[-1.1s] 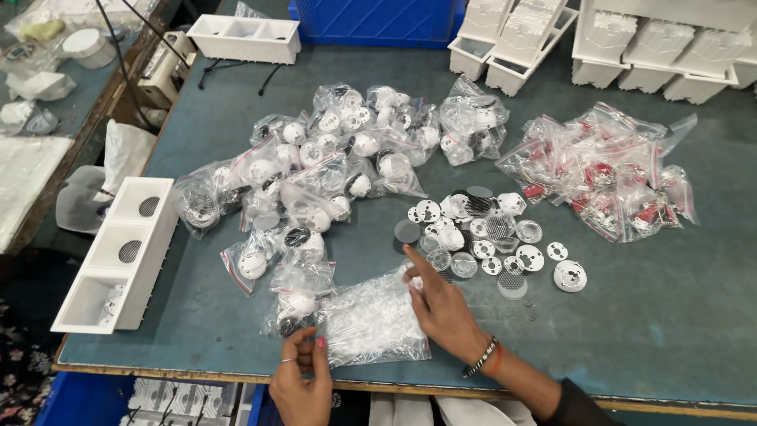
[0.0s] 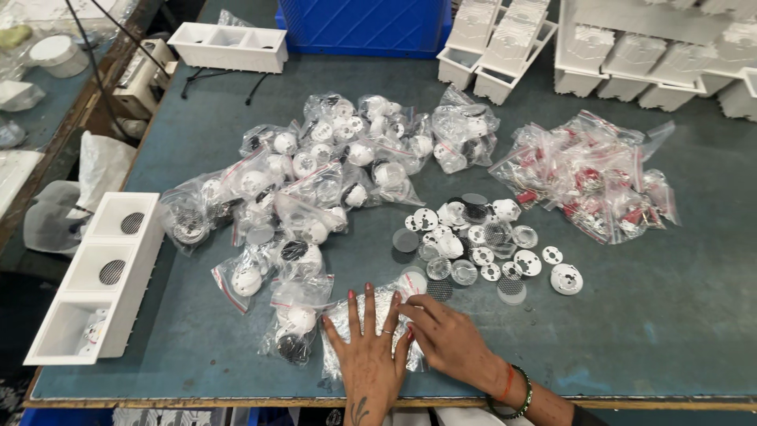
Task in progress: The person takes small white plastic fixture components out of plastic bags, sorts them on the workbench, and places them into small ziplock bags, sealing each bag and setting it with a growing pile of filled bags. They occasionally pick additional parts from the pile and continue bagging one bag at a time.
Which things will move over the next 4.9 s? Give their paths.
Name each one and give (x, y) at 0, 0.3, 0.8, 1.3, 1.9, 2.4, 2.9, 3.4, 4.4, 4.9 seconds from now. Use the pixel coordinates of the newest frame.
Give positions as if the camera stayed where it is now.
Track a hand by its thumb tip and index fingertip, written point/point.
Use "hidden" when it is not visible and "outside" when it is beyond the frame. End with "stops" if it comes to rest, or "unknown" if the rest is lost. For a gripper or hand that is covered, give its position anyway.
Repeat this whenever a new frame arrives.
small clear ziplock bag with red strip: hidden hidden hidden hidden hidden hidden (390, 313) (386, 310) (414, 323) (435, 326)
filled bag of white and black mesh discs: (293, 330) (293, 330) (293, 330) (293, 330) (293, 330) (293, 330) (293, 330) (293, 330) (293, 330) (294, 301)
left hand: (408, 333)/(395, 294) (397, 331)/(379, 295) (418, 351)/(406, 337) (382, 354)/(392, 342) (378, 348)/(376, 339) (416, 359)/(398, 332) (379, 342)/(372, 337) (388, 341)/(387, 322) (399, 348)/(401, 343) (419, 341)/(419, 338)
right hand: (414, 327)/(402, 307) (441, 298)/(435, 280) (433, 328)/(425, 311) (428, 360)/(415, 352) (447, 351)/(422, 342) (430, 344)/(415, 335) (449, 338)/(425, 329) (435, 340)/(430, 323) (421, 304)/(402, 288) (316, 281)/(284, 270)

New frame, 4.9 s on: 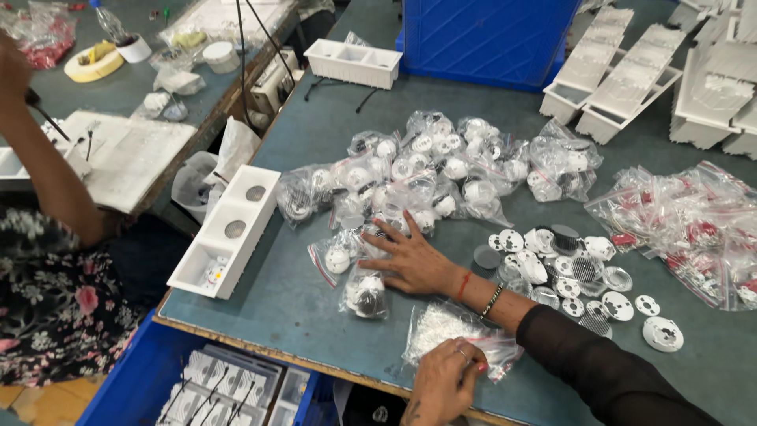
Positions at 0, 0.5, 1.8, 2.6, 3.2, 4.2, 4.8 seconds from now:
stack of empty clear ziplock bags: (444, 334) (443, 337) (433, 317) stops
small clear ziplock bag with red strip: (497, 355) (495, 348) (460, 338) (471, 341) (461, 361) (475, 344) (479, 341)
filled bag of white and black mesh discs: (365, 295) (376, 232) (374, 234) (374, 234) (374, 234) (381, 268) (402, 287)
filled red-strip bag with white disc: (335, 258) (343, 229) (337, 230) stops
left hand: (478, 366)/(478, 363) (476, 365)/(475, 361) (446, 347)/(403, 308) (451, 351)/(450, 342) (437, 370)/(448, 349) (461, 350)/(458, 339) (464, 348)/(461, 337)
right hand: (384, 283)/(358, 265) (387, 219)/(367, 207) (489, 364)/(479, 354) (482, 355)/(485, 338) (472, 370)/(469, 330) (388, 293)/(368, 270) (394, 225)/(383, 198)

